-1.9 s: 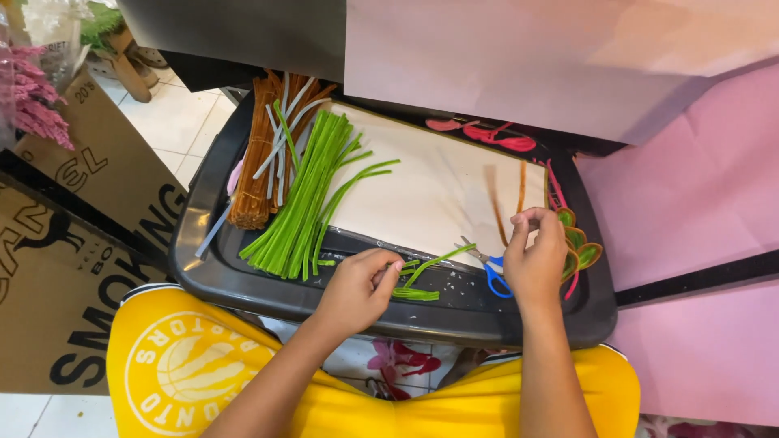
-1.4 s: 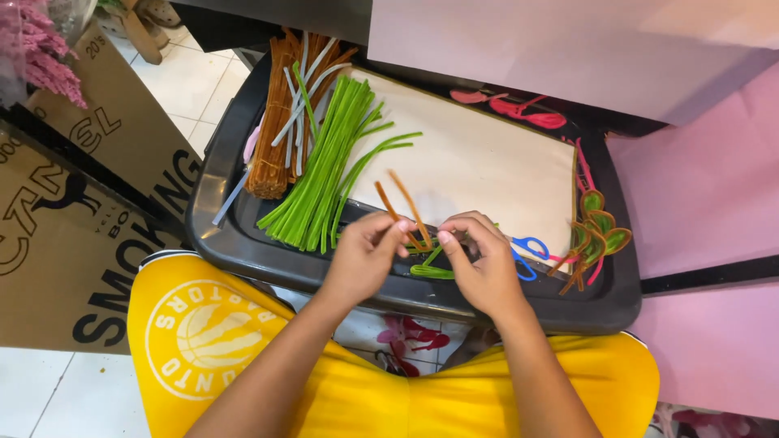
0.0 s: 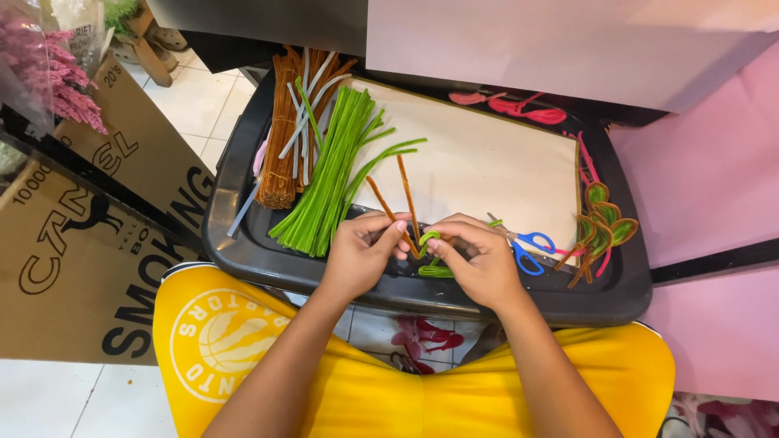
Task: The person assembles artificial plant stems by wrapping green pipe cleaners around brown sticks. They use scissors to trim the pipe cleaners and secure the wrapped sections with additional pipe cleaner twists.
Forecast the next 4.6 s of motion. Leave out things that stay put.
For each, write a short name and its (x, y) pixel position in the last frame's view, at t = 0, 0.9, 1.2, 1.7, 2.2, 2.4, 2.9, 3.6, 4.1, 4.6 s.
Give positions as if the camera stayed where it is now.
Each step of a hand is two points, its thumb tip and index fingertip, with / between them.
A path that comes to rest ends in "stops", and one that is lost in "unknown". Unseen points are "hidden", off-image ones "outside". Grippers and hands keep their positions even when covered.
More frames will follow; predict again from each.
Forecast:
brown pipe cleaner bent in a V: (399, 213) (401, 217) (394, 207) (390, 207) (382, 206) (382, 205) (396, 214) (409, 217) (417, 227) (415, 221)
short bent green pipe cleaner: (428, 241) (427, 259) (436, 245) (429, 254) (411, 248) (413, 250) (425, 264) (429, 267) (438, 270) (432, 260)
folded bunch of short green pipe cleaners: (436, 271) (436, 271) (436, 271) (436, 271) (436, 271) (442, 274) (449, 248) (442, 252) (452, 248) (451, 241)
left hand: (403, 224)/(410, 214) (404, 224)/(416, 215) (398, 218)/(409, 208) (408, 225)/(421, 227) (397, 220)/(406, 213) (400, 223)/(407, 213) (414, 236)/(421, 224) (420, 238)/(429, 231) (431, 250)/(438, 241) (431, 256)/(436, 246)
right hand: (430, 240)/(425, 231) (434, 260)/(417, 249) (427, 252)/(419, 254) (423, 259)/(415, 263) (462, 270)/(453, 261) (460, 275)/(454, 273) (453, 258)/(454, 219) (444, 252)/(451, 239) (448, 248)/(459, 229) (457, 251)/(460, 217)

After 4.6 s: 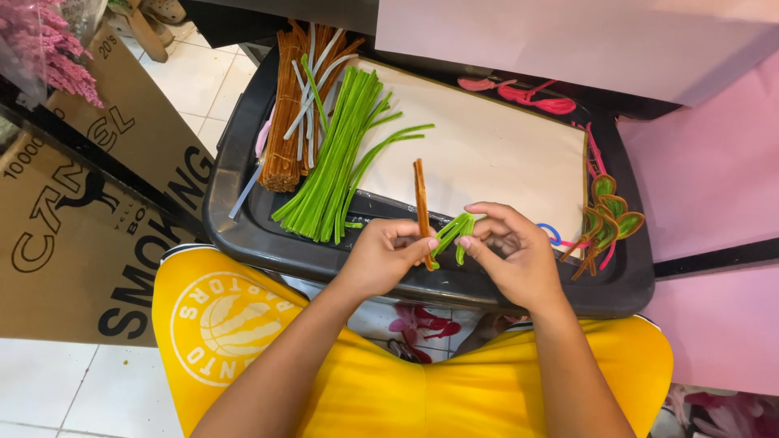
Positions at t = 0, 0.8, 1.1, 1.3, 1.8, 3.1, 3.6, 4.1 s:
brown pipe cleaner bent in a V: (422, 209) (411, 213) (411, 218) (412, 221) (405, 225) (404, 215) (403, 214) (395, 208)
short bent green pipe cleaner: (438, 249) (449, 241) (451, 239) (453, 239) (453, 227) (450, 267) (446, 273) hidden
folded bunch of short green pipe cleaners: (460, 230) (480, 229) (480, 225) (481, 226) (464, 212) (459, 272) (458, 275) (448, 250)
left hand: (438, 245)/(442, 235) (432, 238)/(437, 229) (435, 238)/(441, 226) (437, 239)/(443, 226) (440, 233)/(442, 218) (432, 235)/(441, 229) (434, 237)/(441, 231) (422, 226)/(430, 219)
right hand: (464, 241)/(469, 206) (483, 232)/(488, 219) (487, 238)/(475, 217) (482, 240)/(471, 215) (464, 257)/(456, 208) (469, 255)/(439, 223) (456, 255)/(438, 245) (440, 259)/(428, 266)

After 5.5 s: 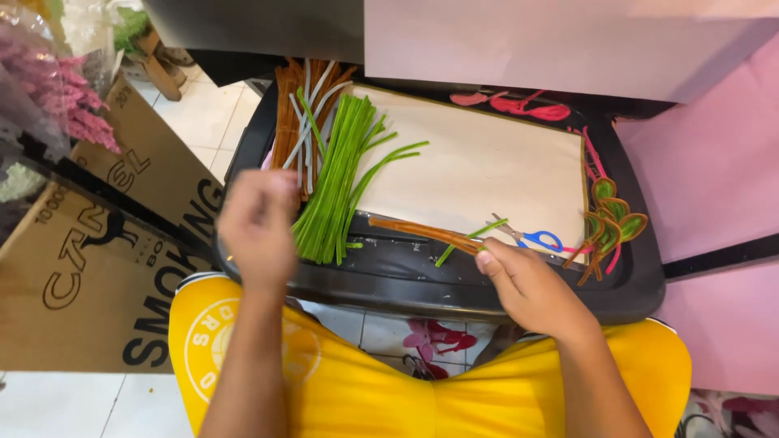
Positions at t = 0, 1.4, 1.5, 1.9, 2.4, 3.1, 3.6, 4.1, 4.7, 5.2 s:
brown pipe cleaner bent in a V: (424, 231) (425, 270) (427, 264) (421, 259) (426, 258) (419, 261) (415, 261) (412, 262) (419, 199) (450, 207)
folded bunch of short green pipe cleaners: (480, 246) (467, 287) (460, 276) (439, 264) (444, 262) (467, 274) (459, 271) (451, 267) (468, 245) (465, 290)
left hand: (293, 186)/(301, 182) (427, 270)/(439, 281) (434, 267)/(445, 275) (426, 259)/(437, 267) (438, 259)/(428, 277) (388, 251)/(375, 269) (437, 268)/(441, 263) (389, 260)/(388, 265) (428, 240)/(433, 228) (452, 256)/(457, 261)
right hand: (483, 257)/(476, 272) (442, 272)/(447, 282) (442, 263)/(459, 281) (441, 269)/(432, 251) (445, 259)/(457, 280) (473, 265)/(475, 289) (440, 275)/(442, 279) (451, 273)/(452, 272) (469, 251)/(467, 242) (459, 245)/(457, 231)

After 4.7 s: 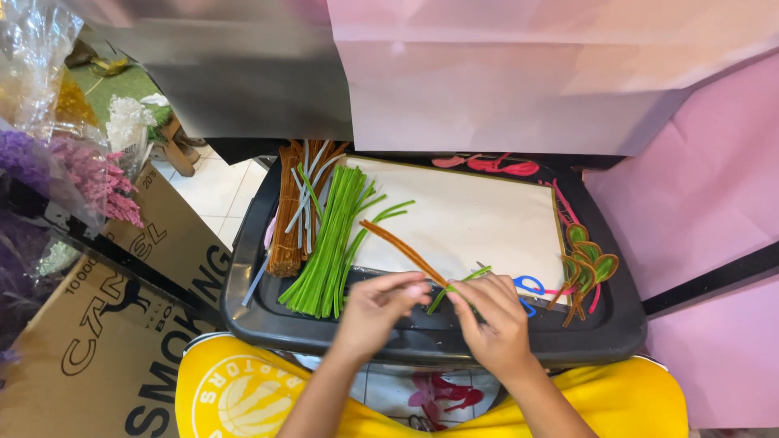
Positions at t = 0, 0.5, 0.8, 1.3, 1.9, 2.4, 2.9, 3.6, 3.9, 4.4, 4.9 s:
brown pipe cleaner bent in a V: (405, 251) (437, 258) (468, 270) (434, 250) (439, 232) (456, 245) (427, 238) (443, 234) (442, 233) (455, 235) (455, 232)
folded bunch of short green pipe cleaners: (450, 290) (456, 334) (450, 348) (445, 324) (439, 303) (441, 311) (439, 301) (442, 304) (444, 302) (439, 299) (438, 299)
left hand: (418, 288)/(423, 277) (442, 303)/(446, 307) (453, 309)/(459, 314) (435, 287)/(438, 281) (435, 289)/(432, 279) (437, 305)/(441, 292) (439, 292)/(438, 284) (442, 293)/(439, 282) (439, 291)/(439, 278) stops
right hand: (452, 294)/(450, 287) (448, 292)/(446, 279) (454, 292)/(452, 299) (442, 313)/(439, 305) (447, 298)/(444, 290) (452, 312)/(446, 298) (447, 304)/(442, 291) (450, 303)/(449, 299) (453, 301)/(449, 293) (453, 294)/(449, 292) (456, 300)/(448, 299)

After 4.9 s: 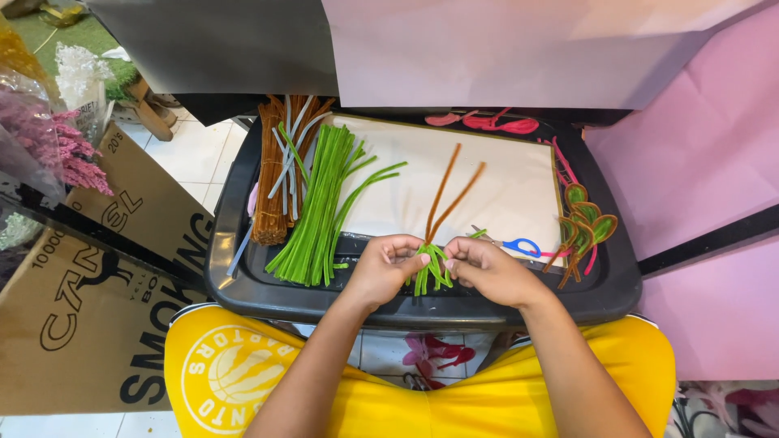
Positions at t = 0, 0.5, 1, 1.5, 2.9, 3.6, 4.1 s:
brown pipe cleaner bent in a V: (448, 198) (425, 195) (407, 192) (412, 193) (449, 205) (445, 171) (435, 167)
folded bunch of short green pipe cleaners: (431, 268) (428, 261) (427, 258) (427, 258) (436, 258) (429, 230) (432, 220)
left hand: (428, 257)/(428, 248) (426, 253)/(424, 245) (429, 250)/(423, 245) (427, 252)/(419, 246) (430, 253)/(431, 241) (422, 231)/(421, 217) (424, 218)/(431, 211)
right hand: (450, 269)/(441, 268) (449, 261)/(442, 263) (450, 262)/(446, 255) (460, 253)/(447, 250) (436, 262)/(437, 251) (439, 227)/(435, 230) (438, 217)/(435, 214)

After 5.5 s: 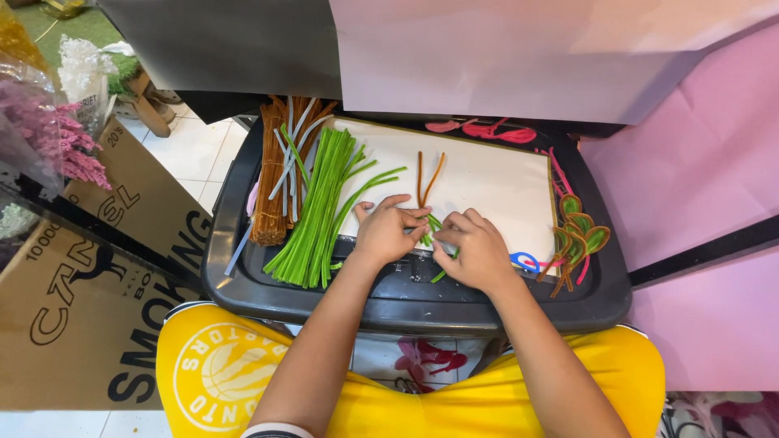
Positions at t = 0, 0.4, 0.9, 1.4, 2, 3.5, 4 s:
brown pipe cleaner bent in a V: (426, 183) (425, 182) (426, 181) (425, 180) (396, 183) (375, 198) (384, 231)
folded bunch of short green pipe cleaners: (433, 230) (434, 228) (433, 225) (433, 225) (418, 226) stops
left hand: (422, 229)/(428, 226) (423, 230)/(428, 225) (426, 230)/(431, 225) (423, 225)/(428, 224) (407, 230)/(412, 230) (393, 213)/(387, 219) (391, 230)/(398, 233)

